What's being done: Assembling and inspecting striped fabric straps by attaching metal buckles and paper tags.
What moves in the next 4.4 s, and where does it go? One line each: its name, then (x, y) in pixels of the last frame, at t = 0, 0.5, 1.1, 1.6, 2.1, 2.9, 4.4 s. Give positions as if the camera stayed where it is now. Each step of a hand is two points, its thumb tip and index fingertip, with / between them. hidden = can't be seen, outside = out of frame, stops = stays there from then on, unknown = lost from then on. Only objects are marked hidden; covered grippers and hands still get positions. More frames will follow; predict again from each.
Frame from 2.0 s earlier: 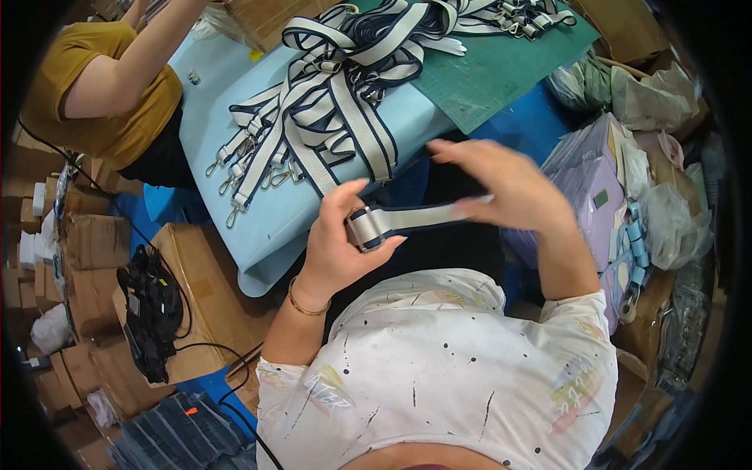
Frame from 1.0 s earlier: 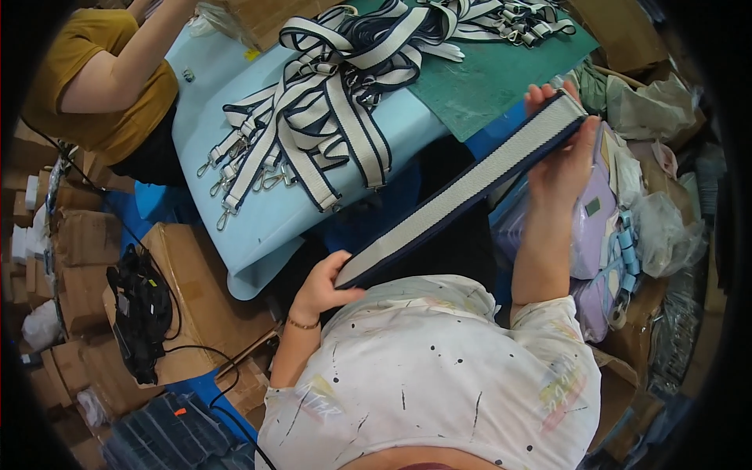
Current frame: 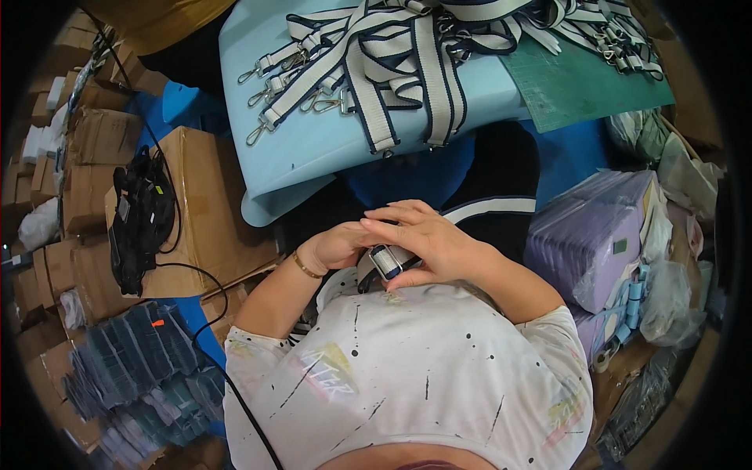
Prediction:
white and navy striped strap: (390, 260) (386, 263) (400, 250) (415, 209) (363, 83) (460, 112) (456, 72)
left hand: (379, 232)/(405, 229) (388, 259)/(393, 263) (397, 271)/(396, 246) (384, 225)/(406, 211) (329, 110)/(317, 69) (366, 83)/(375, 48) (372, 86)/(373, 79)
right hand: (392, 290)/(366, 220) (395, 278)/(364, 226) (435, 252)/(414, 219) (461, 217)/(446, 196) (416, 81)/(412, 70) (524, 176)/(510, 126) (534, 41)/(535, 39)

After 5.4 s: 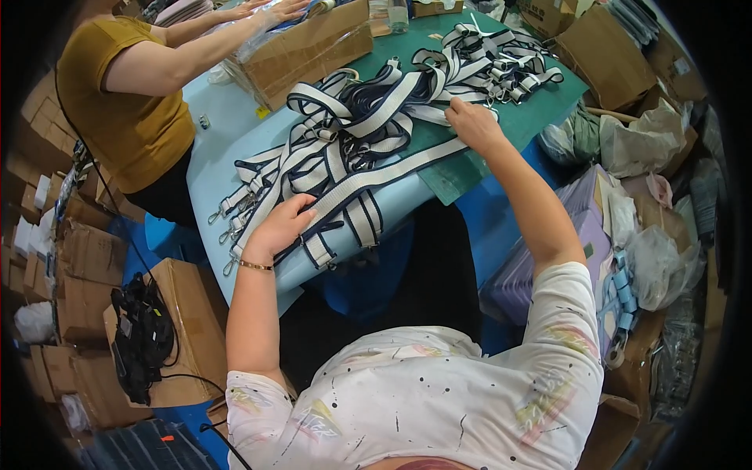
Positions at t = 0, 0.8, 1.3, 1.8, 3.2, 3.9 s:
white and navy striped strap: (367, 180) (353, 172) (355, 169) (349, 177) (359, 178) (361, 177)
white paper tag: (432, 114) (361, 230) (340, 207) (300, 196) (313, 204) (311, 201)
left hand: (315, 212)/(314, 204) (306, 202)/(311, 197) (308, 200)/(305, 190) (304, 205)/(311, 198) stops
right hand: (454, 119)/(454, 116) (410, 241)/(409, 236) (366, 219)/(363, 214) (358, 222)/(355, 217) (318, 216)/(316, 203) (319, 211)/(317, 198)

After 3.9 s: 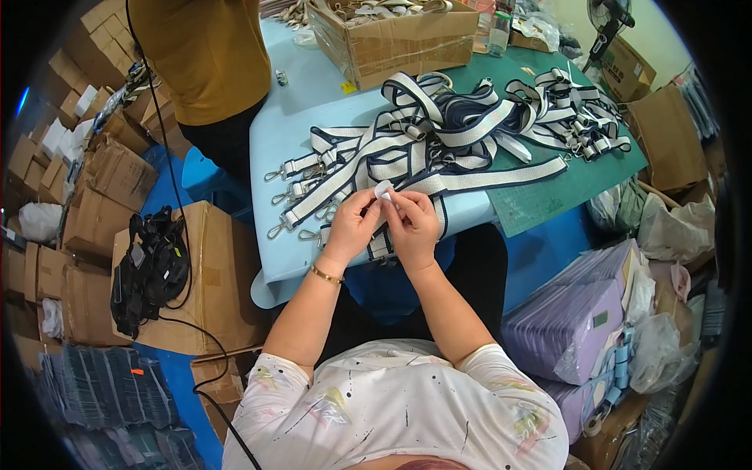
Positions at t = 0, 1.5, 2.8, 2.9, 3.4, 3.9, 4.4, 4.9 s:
white and navy striped strap: (439, 183) (444, 181) (443, 184) (443, 184) (446, 182) (452, 183) stops
white paper tag: (383, 190) (389, 196) (390, 204) (390, 204) (391, 204) (389, 208) (396, 208) (395, 215)
left hand: (379, 202)/(386, 188) (380, 204)/(391, 190) (376, 210)/(387, 197) (376, 210)/(388, 198) (382, 213)/(392, 202) (379, 209)/(380, 203) (386, 210)/(385, 201) (395, 224)/(395, 210)
right hand: (388, 203)/(392, 189) (389, 200)/(386, 204) (388, 202)/(389, 204) (388, 202)/(389, 204) (395, 206)/(398, 199) (388, 200)/(391, 198) stops

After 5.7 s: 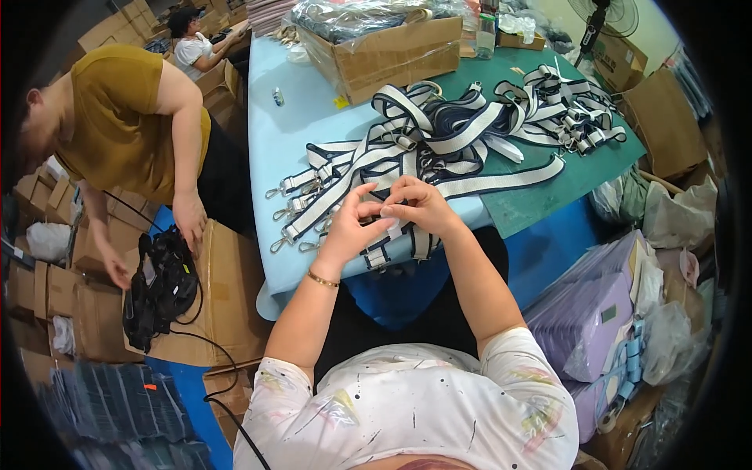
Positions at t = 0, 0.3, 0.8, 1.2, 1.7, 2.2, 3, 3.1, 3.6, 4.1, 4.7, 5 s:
left hand: (388, 219)/(375, 188) (393, 227)/(385, 192) (392, 222)/(374, 198) (382, 225)/(381, 215) (391, 221)/(372, 190) (384, 231)/(384, 218) (400, 231)/(383, 202) (393, 236)/(382, 210) (390, 241)/(388, 226) (405, 231)/(396, 221) (396, 227)/(388, 221) (411, 226)/(400, 222)

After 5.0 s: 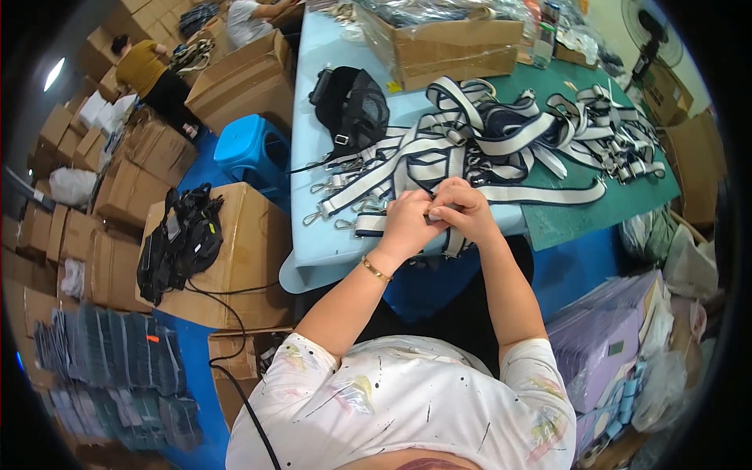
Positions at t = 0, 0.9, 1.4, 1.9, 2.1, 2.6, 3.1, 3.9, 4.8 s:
white and navy striped strap: (493, 194) (496, 197) (496, 195) (512, 200) (514, 199) (511, 199) (518, 204) (530, 214) (702, 198)
white paper tag: (432, 217) (447, 206) (442, 203) (437, 200) (437, 197) (438, 200) (439, 203) (444, 236) hidden
left hand: (448, 222)/(438, 216) (445, 220)/(437, 217) (437, 218)/(426, 194) (435, 224)/(425, 199) (433, 228)/(433, 210) (439, 212)/(420, 184) (422, 234)/(424, 194) (432, 255)/(426, 238) (383, 230)/(381, 220)
right hand: (434, 212)/(436, 208) (447, 186)/(451, 189) (419, 218)/(419, 213) (438, 180)/(440, 179) (435, 180)/(438, 179) (425, 199)/(429, 196) (438, 183)/(442, 179) (445, 247)/(440, 235) unknown

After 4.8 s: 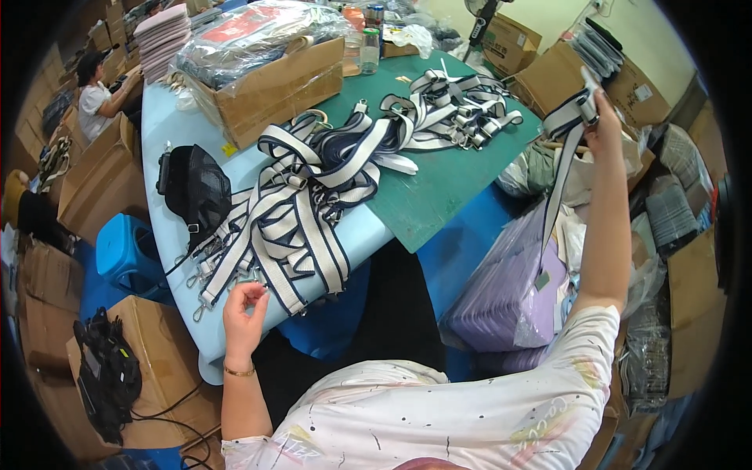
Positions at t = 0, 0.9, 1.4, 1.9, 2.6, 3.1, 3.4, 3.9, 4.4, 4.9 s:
white and navy striped strap: (570, 123) (456, 108) hidden hidden hidden hidden hidden hidden hidden hidden
white and navy striped strap: (241, 241) (241, 241) (260, 209) (307, 214) (345, 305) (380, 306) (378, 372) (363, 343) (365, 349) (359, 354)
left hand: (264, 297)/(258, 289) outside unknown
right hand: (594, 87)/(585, 87) (324, 203)/(316, 186) (315, 175)/(330, 168) (335, 170)/(339, 186) (382, 299)/(393, 297) (387, 330)/(386, 291) (399, 402)/(382, 360) (364, 357)/(348, 333) (359, 369)/(345, 344) (355, 371)/(339, 347)

